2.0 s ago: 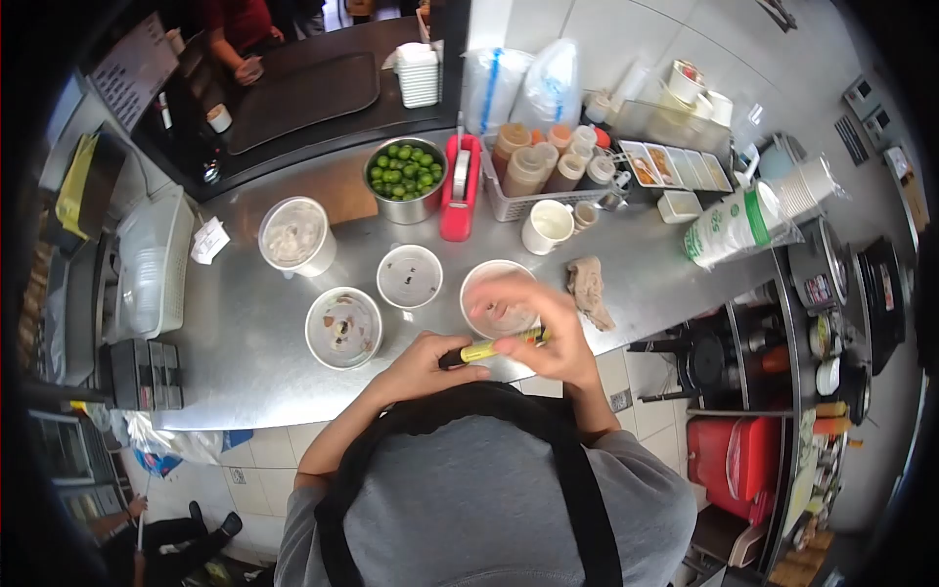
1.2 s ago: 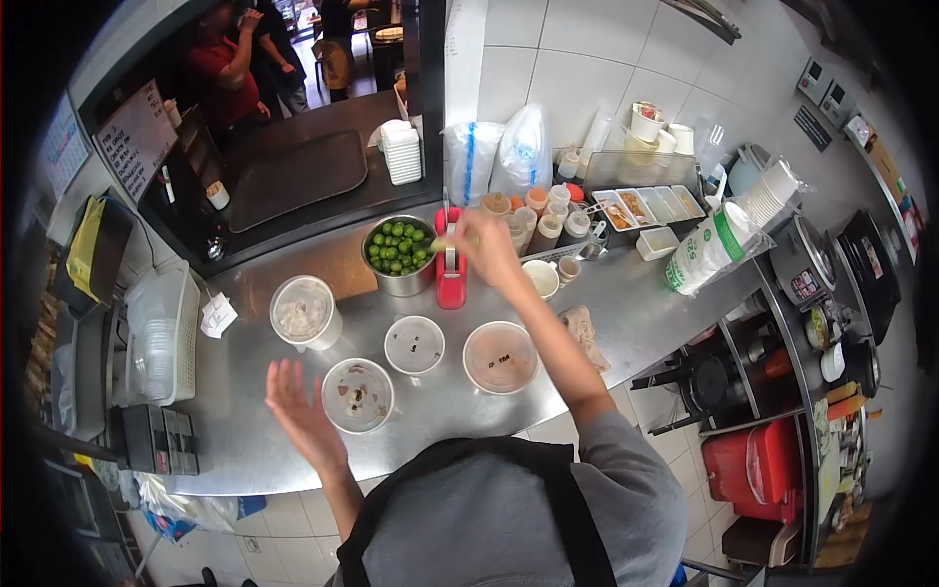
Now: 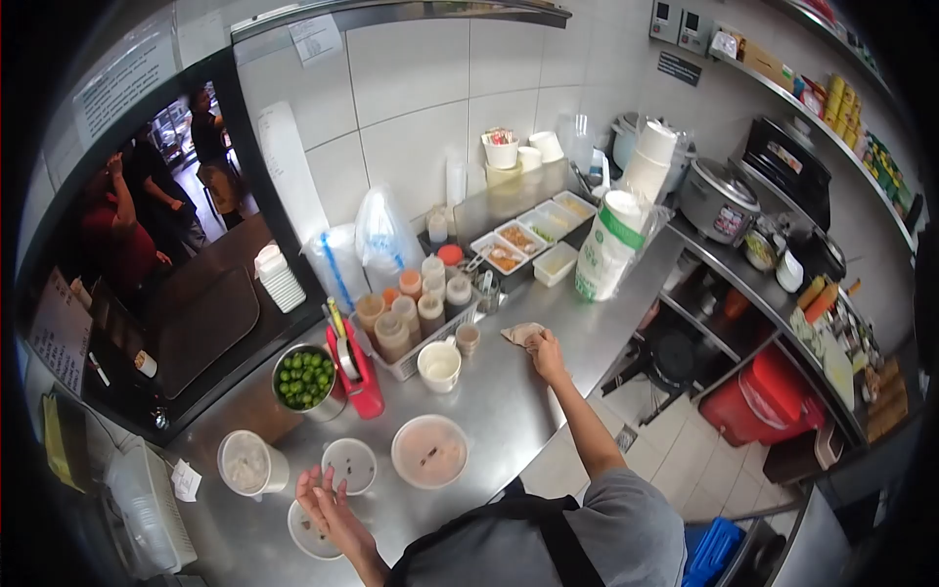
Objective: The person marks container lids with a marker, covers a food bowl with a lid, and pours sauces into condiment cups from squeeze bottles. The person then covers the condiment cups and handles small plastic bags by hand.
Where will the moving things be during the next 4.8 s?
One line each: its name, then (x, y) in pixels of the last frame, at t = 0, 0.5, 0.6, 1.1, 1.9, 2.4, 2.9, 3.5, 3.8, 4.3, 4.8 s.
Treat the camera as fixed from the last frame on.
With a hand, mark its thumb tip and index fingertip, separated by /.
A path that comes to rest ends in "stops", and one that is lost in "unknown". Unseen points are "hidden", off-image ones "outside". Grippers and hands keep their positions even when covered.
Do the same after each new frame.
small stack of clear condiment cups: hidden hidden hidden (459, 147) (502, 358) (496, 255) (458, 161) hidden hidden hidden hidden
clear condiment cup with hinged lid: hidden hidden hidden hidden hidden (501, 386) (495, 388) (485, 381) (488, 381) (484, 386) (461, 353)
squeeze bottle of dark brown sauce: (433, 286) (433, 286) (433, 286) (433, 286) (433, 286) (433, 286) (433, 286) (433, 286) (433, 286) (435, 280) (433, 228)
left hand: (314, 490)/(304, 473) (400, 435)/(382, 428) (404, 438)/(385, 433) (419, 425)/(398, 420) (516, 383)/(484, 366) (515, 394)/(487, 381) (511, 393)/(487, 378) (504, 389)/(483, 371) (499, 387)/(481, 369) (500, 389)/(481, 373) (483, 359)/(457, 342)
right hand: (530, 349)/(525, 343) (455, 163)/(469, 144) (448, 170)/(462, 146) (452, 155)/(466, 135) (511, 370)/(500, 346) (495, 269)/(500, 240) (453, 168)/(458, 150) (433, 196)/(432, 176) (447, 293)/(433, 274) (444, 290)/(434, 269) (436, 252)/(421, 220)

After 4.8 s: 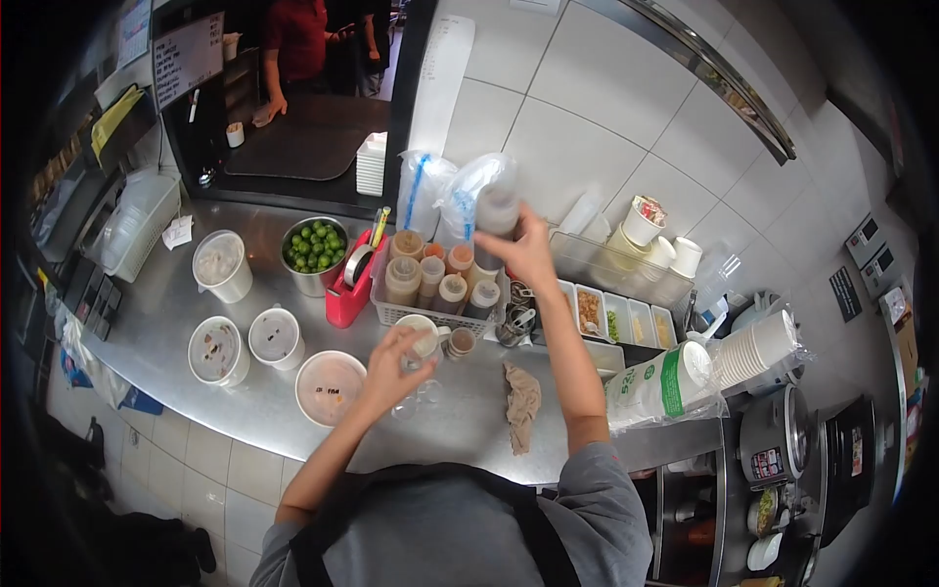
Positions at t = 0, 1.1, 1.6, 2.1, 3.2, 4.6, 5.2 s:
clear condiment cup with hinged lid: (421, 345) (397, 317) (401, 314) (404, 322) (400, 338) (412, 344) (420, 347)
squeeze bottle of dark brown sauce: (496, 220) (468, 266) (469, 272) (470, 253) (484, 244) (483, 264) (476, 272)
left hand: (433, 368)/(427, 334) (409, 334)/(392, 298) (413, 332)/(394, 295) (415, 341)/(396, 303) (406, 360)/(390, 322) (420, 367)/(406, 326) (425, 369)/(413, 329)
right hand: (478, 242)/(492, 204) (450, 282)/(443, 275) (462, 288)/(447, 268) (457, 268)/(471, 228) (497, 232)/(514, 215) (478, 278)/(488, 244) (449, 295)/(453, 290)

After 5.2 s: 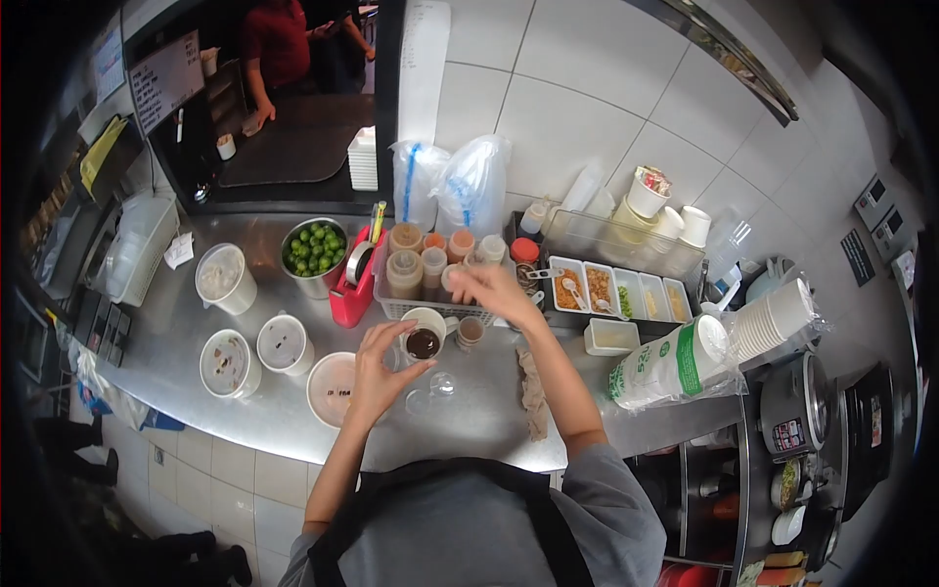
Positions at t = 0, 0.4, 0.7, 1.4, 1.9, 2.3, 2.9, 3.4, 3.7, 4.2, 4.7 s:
clear condiment cup with hinged lid: (423, 343) (437, 371) (446, 390) (451, 404) (454, 413) (478, 400) stops
clear condiment cup with hinged lid: (442, 387) (442, 387) (442, 387) (442, 387) (442, 387) (439, 381) (409, 409) (407, 413) (415, 416) (408, 419) (422, 416)
yellowish squeeze bottle of dark sauce: hidden hidden hidden hidden hidden (555, 230) (554, 216) (568, 205) (598, 170) (563, 336) (573, 351)
left hand: (430, 365)/(414, 325) (430, 374)/(414, 335) (408, 379)/(428, 383) (436, 401)/(440, 402) (451, 410)/(445, 399) (449, 401)/(445, 387) (421, 422)/(411, 416) (418, 429)/(407, 422) (426, 430)/(416, 421) (423, 435)/(411, 429) (427, 444)/(413, 437)
right hand: (450, 287)/(454, 281) (458, 357)/(450, 373) (466, 378)/(460, 393) (448, 405)/(441, 399) (461, 411)/(459, 402) (501, 351)/(512, 339) (554, 216)/(565, 202) (567, 197)/(586, 186) (625, 161)/(635, 151) (605, 297)/(631, 274) (572, 311)/(586, 297)

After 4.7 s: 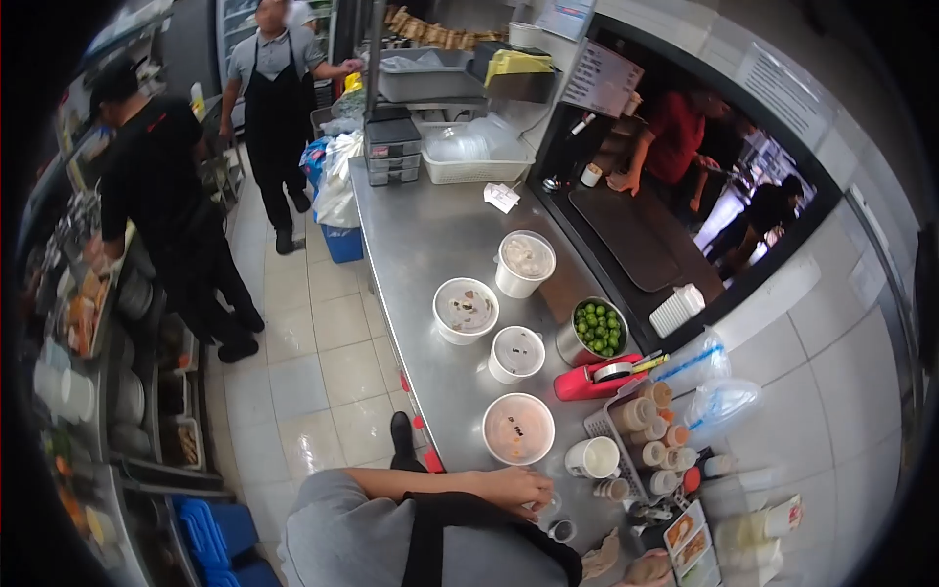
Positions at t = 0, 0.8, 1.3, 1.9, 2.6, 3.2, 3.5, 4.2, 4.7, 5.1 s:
clear condiment cup with hinged lid: (546, 503) (543, 512) (544, 514) (589, 487) (621, 476) (619, 463) stops
yellowish squeeze bottle of dark sauce: (648, 568) (641, 561) (627, 542) (628, 539) (666, 498) (692, 477) (690, 473) (691, 472) (688, 474) (669, 481)
left hand: (529, 521)/(529, 508) (524, 531)/(526, 516) (526, 524)/(526, 516) (576, 505)/(589, 484) (612, 493)/(629, 462) (617, 485)/(631, 450) stops
right hand: (682, 545)/(693, 546) (667, 530)/(685, 533) (652, 519)/(673, 523) (613, 526)/(654, 545) (657, 505)/(671, 478) (680, 479)/(683, 457) (680, 478)/(678, 454) (683, 475)/(680, 453) (680, 478)/(682, 455) (661, 492)/(672, 463)

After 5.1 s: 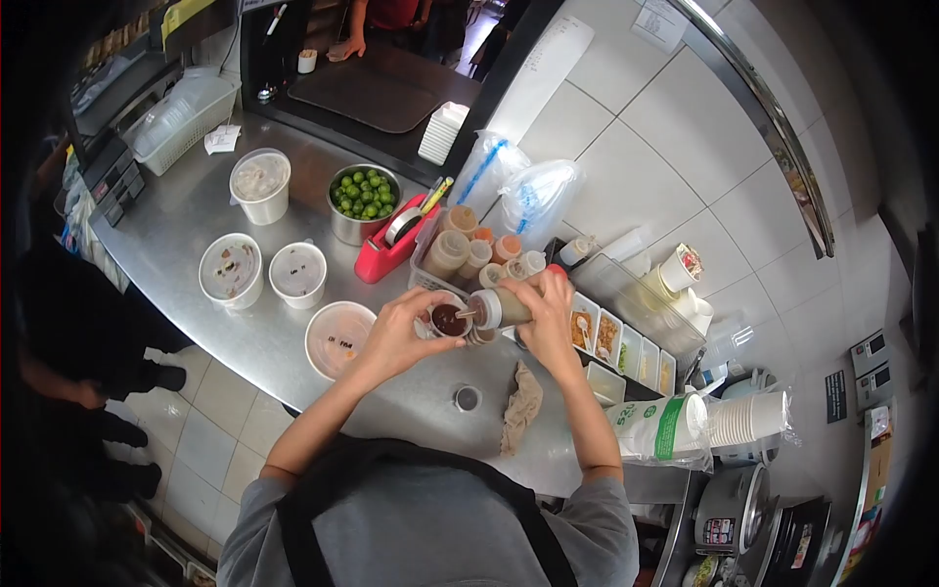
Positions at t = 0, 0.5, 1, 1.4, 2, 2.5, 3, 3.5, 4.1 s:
clear condiment cup with hinged lid: (449, 318) (442, 311) (398, 330) (395, 334) (396, 340) (419, 363) (438, 381) (435, 391) (426, 394)
yellowish squeeze bottle of dark sauce: (516, 304) (602, 246) (615, 246) (598, 256) (595, 262) hidden hidden hidden hidden
left hand: (459, 345)/(451, 299) (452, 339)/(447, 287) (407, 359)/(397, 309) (406, 362)/(394, 312) (403, 367)/(394, 320) (420, 385)/(425, 341) (406, 355)/(415, 329) (413, 383)/(425, 387) (421, 391)/(422, 391)
right hand: (518, 318)/(506, 285) (603, 237)/(623, 224) (606, 243)/(634, 229) (597, 252)/(615, 239) (601, 242)/(613, 240) (450, 354)/(432, 363) (459, 379)/(450, 385) (456, 390)/(449, 393) (442, 391)/(429, 388)

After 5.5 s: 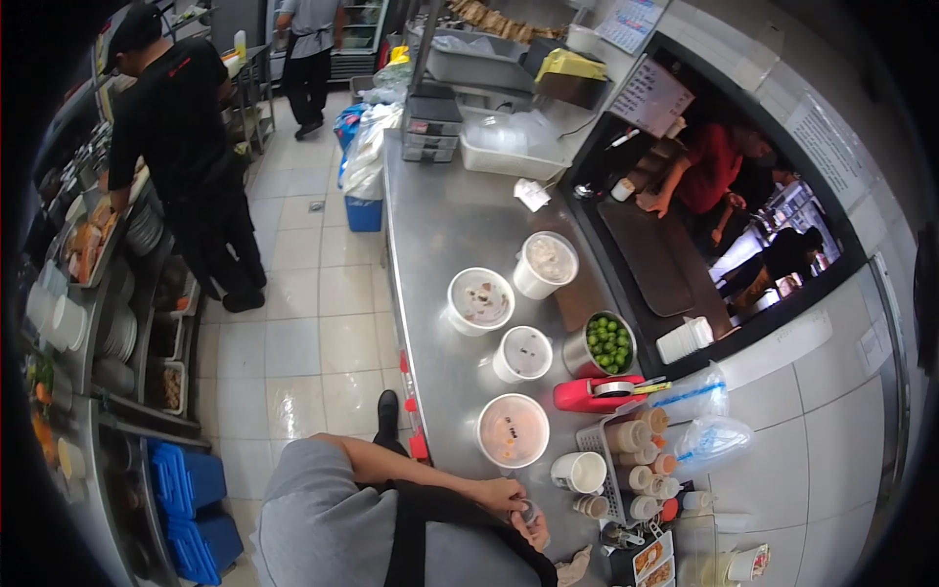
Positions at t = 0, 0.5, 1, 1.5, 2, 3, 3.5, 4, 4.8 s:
clear condiment cup with hinged lid: (527, 512) (521, 507) (517, 508) (524, 511) (531, 514) (550, 523) (550, 523) (550, 523) hidden
small clear plastic bag: hidden hidden hidden hidden hidden (721, 414) (733, 404) (787, 349) (317, 431)
left hand: (524, 509)/(518, 503) (521, 505)/(515, 500) (514, 505)/(512, 502) (510, 504)/(510, 500) (513, 511)/(531, 503) (466, 489)/(484, 479) (466, 485)/(484, 474) (453, 456)/(472, 446) (322, 443)/(303, 385)
right hand: (515, 512)/(525, 503) (525, 507)/(523, 504) (526, 506)/(544, 503) (528, 533)/(551, 521) (520, 516)/(542, 510) (731, 400)/(730, 396) (748, 386)/(747, 385) (811, 322)/(810, 324) (365, 426)/(363, 411)

